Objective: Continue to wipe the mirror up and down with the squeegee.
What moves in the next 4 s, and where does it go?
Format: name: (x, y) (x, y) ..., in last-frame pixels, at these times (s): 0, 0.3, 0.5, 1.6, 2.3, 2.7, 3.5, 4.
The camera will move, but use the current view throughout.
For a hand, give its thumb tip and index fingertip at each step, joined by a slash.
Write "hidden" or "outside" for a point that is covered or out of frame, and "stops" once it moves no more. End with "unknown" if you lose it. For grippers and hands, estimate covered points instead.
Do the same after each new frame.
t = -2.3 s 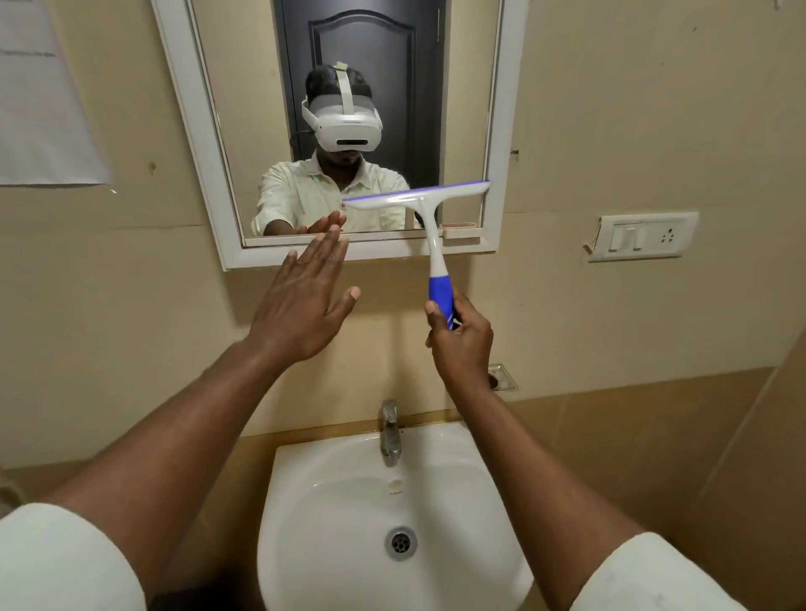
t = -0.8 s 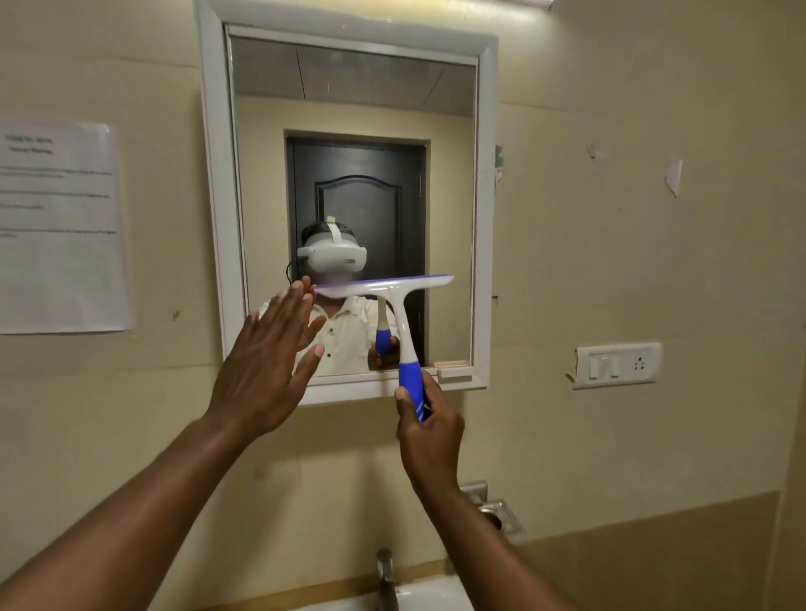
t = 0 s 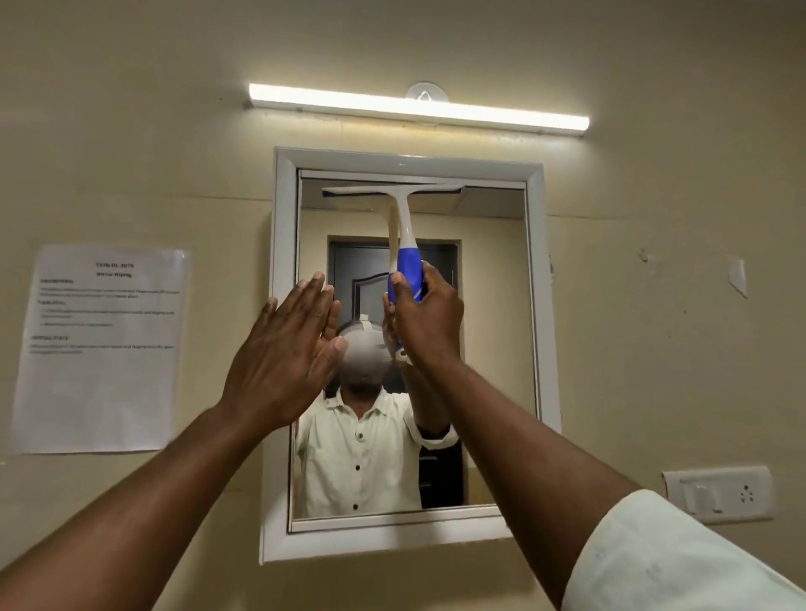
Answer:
blue and white squeegee: (407, 242) (398, 239) (389, 246) (383, 392) (375, 515) (373, 587) outside outside
left hand: (340, 341)/(324, 279) (336, 329)/(321, 268) (338, 338)/(323, 277) (302, 447)/(288, 376) (283, 541)/(271, 466) (284, 603)/(274, 523) outside outside
right hand: (395, 273)/(411, 267) (382, 270)/(400, 265) (376, 277)/(395, 269) (363, 432)/(388, 411) (351, 565)/(367, 550) outside outside outside

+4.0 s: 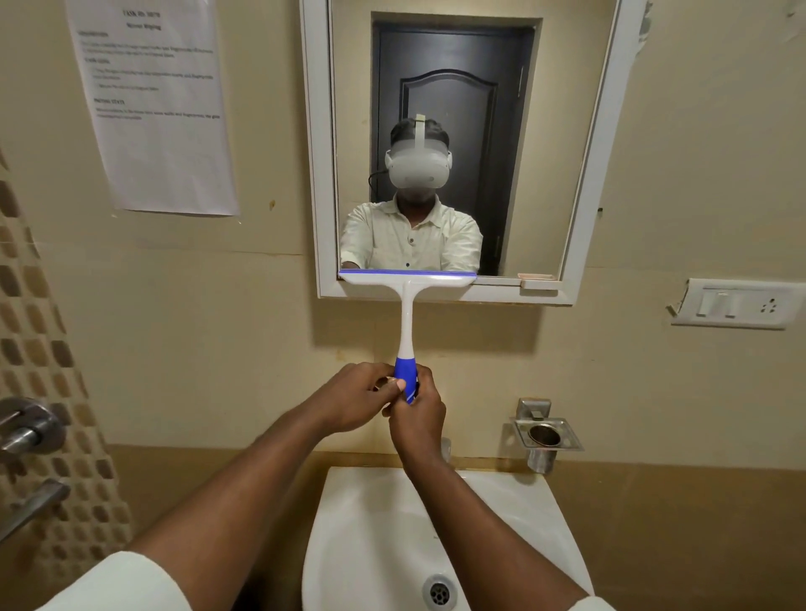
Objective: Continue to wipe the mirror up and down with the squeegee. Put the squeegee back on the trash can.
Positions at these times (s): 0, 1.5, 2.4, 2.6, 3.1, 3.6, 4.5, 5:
blue and white squeegee: (405, 349) (404, 219) (195, 314) (168, 356) (119, 470) (104, 586) outside outside
left hand: (402, 381)/(410, 385) (330, 266)/(338, 279) (199, 331)/(214, 353) (173, 373)/(186, 393) (112, 502)/(130, 508) outside outside outside
right hand: (392, 386)/(398, 367) (393, 255)/(392, 245) (206, 339)/(192, 328) (180, 382)/(169, 372) (124, 498)/(126, 501) outside outside outside

